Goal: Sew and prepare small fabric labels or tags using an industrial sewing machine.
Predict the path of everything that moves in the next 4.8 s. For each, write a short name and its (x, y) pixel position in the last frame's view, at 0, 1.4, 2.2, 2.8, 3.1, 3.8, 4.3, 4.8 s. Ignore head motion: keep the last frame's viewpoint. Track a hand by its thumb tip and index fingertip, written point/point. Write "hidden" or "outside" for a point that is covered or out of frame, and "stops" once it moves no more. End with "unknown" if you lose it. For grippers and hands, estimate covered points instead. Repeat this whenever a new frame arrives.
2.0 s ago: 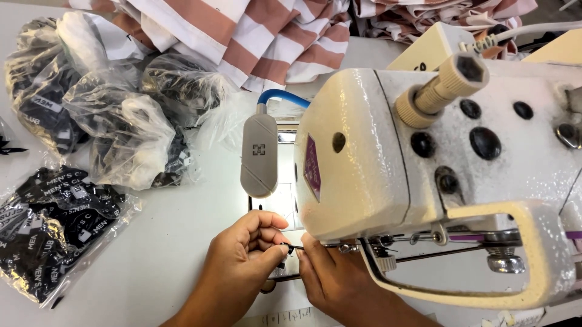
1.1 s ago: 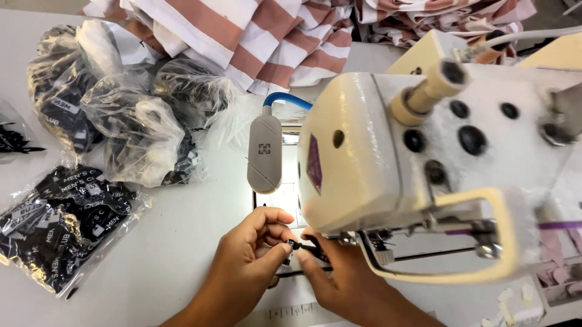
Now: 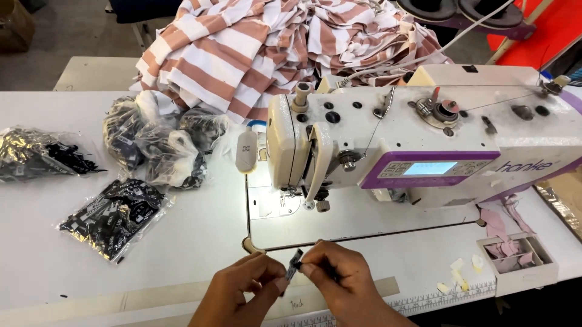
black fabric label with white lettering: (293, 267) (291, 246) (283, 251) (284, 247) (284, 247) (285, 248) (287, 244) (288, 255)
black thread snips: (327, 267) (315, 257) (314, 243) (295, 232) (293, 231) (293, 232) (309, 240) (313, 241)
left hand: (283, 281)/(283, 285) (294, 231)/(296, 241) (279, 243)/(290, 243) (284, 241)/(291, 233) (283, 242)/(293, 233) (285, 243)/(293, 235) (285, 242)/(293, 232) (279, 250)/(289, 250)
right hand: (305, 264)/(307, 276) (307, 245)/(302, 247) (297, 239)/(296, 248) (293, 236)/(298, 232) (293, 233)/(296, 232) (294, 234)/(299, 237) (295, 240)/(292, 239) (297, 238)/(299, 250)

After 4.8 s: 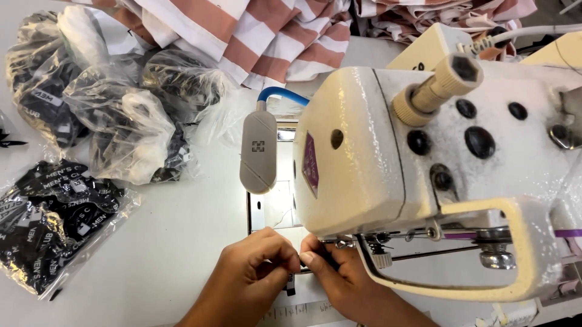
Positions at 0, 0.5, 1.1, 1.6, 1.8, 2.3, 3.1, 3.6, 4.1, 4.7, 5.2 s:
black fabric label with white lettering: (291, 278) (290, 278) (291, 272) (292, 272) (292, 272) (293, 273) (295, 281) (302, 294) (305, 299) (287, 256) (300, 246)
black thread snips: (327, 258) (325, 259) (304, 259) (303, 260) (304, 259) (303, 260) (325, 268) (353, 319) (358, 284) (322, 250) (317, 242)
left hand: (279, 270)/(294, 274) (284, 263)/(294, 265) (283, 261)/(299, 254) (287, 262)/(300, 254) (286, 262)/(301, 254) (285, 263)/(301, 257) (286, 274)/(298, 252) (299, 302)/(292, 318) (293, 300)/(305, 286) (288, 246)/(299, 241) (298, 246)/(311, 237)
right hand: (305, 253)/(307, 268) (308, 262)/(309, 242) (303, 261)/(309, 251) (302, 265)/(309, 262) (301, 264)/(313, 267) (301, 266)/(312, 262) (303, 264)/(306, 272) (326, 305)/(326, 322) (325, 288)/(334, 303) (314, 263)/(313, 236) (314, 248)/(321, 243)

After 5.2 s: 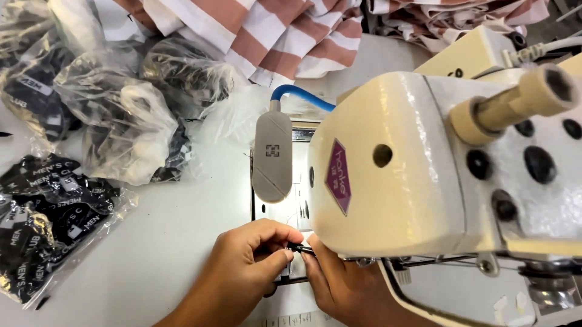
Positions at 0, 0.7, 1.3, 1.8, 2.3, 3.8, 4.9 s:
black fabric label with white lettering: (290, 253) (289, 253) (288, 252) (287, 261) (286, 268) (279, 240) (282, 235)
black thread snips: (308, 251) (300, 245) (299, 244) (333, 255) (331, 251) (313, 250) (294, 239)
left hand: (287, 252)/(302, 242) (285, 252)/(302, 243) (281, 253)/(302, 241) (277, 249)/(290, 234) (289, 264)/(296, 250) (277, 236)/(279, 227) (274, 236)/(278, 226)
right hand: (305, 257)/(312, 251) (302, 252)/(306, 243) (300, 250)/(306, 235) (309, 247)/(305, 250) (302, 253)/(304, 257) (291, 242)/(285, 248) (294, 247)/(288, 237)

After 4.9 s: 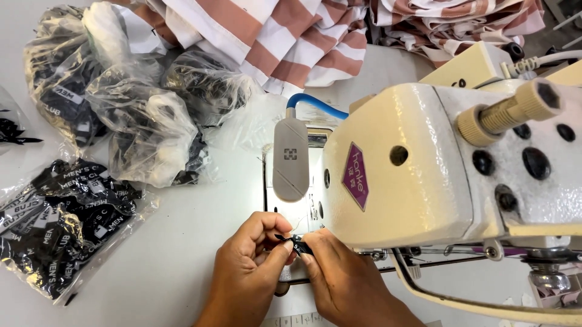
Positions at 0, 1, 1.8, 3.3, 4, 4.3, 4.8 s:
black fabric label with white lettering: (296, 244) (300, 249) (303, 269) (302, 263) (301, 254) (305, 254) (300, 257)
black thread snips: (307, 249) (313, 248) (338, 257) (336, 251) (326, 244) (323, 243) (322, 247)
left hand: (288, 246)/(292, 235) (289, 248)/(292, 237) (293, 272)/(309, 259) (293, 257)/(312, 263) (297, 245)/(311, 237) stops
right hand: (308, 257)/(301, 246) (312, 254)/(305, 247) (313, 265)/(305, 264) (315, 252)/(312, 241) (321, 255)/(337, 229) (323, 256)/(327, 242) (321, 259)/(328, 242)

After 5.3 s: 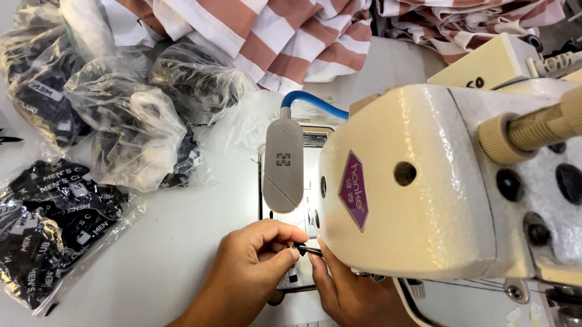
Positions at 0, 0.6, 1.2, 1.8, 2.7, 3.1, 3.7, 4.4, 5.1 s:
black fabric label with white lettering: (294, 262) (293, 264) (292, 265) (292, 264) (298, 277) (292, 272) (290, 264) (294, 266) (298, 266)
black thread snips: (314, 251) (310, 251) (311, 253) (309, 253) (334, 260) (334, 256) (310, 251) (305, 253) (314, 276)
left hand: (293, 251)/(307, 242) (290, 253)/(307, 244) (294, 255)/(308, 246) (290, 257)/(308, 247) (294, 263)/(301, 267) (289, 255)/(304, 254) (285, 254)/(301, 243) (289, 254)/(304, 248) (283, 272)/(296, 266)
right hand: (315, 270)/(317, 257) (306, 259)/(318, 244) (311, 264)/(322, 252) (310, 263)/(321, 253) (308, 254)/(309, 260) (317, 258)/(321, 240) (309, 254)/(323, 235) (310, 253)/(321, 251) (316, 282)/(312, 270)

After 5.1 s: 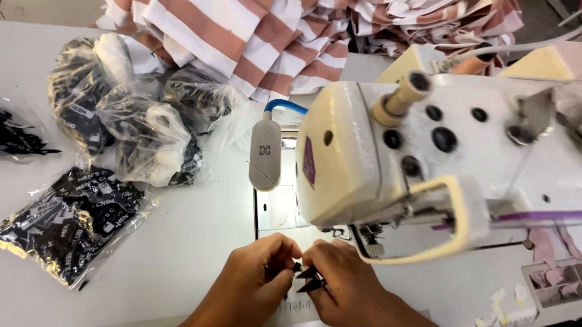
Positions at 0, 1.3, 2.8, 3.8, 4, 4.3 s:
black fabric label with white lettering: (296, 269) (299, 256) stops
black thread snips: (312, 279) (316, 241) (309, 244) stops
left hand: (283, 273)/(295, 268) (293, 245)/(308, 239) (292, 250)/(310, 241) (290, 250)/(307, 240) stops
right hand: (315, 284)/(310, 273) (322, 250)/(320, 237) (306, 251)/(315, 239) stops

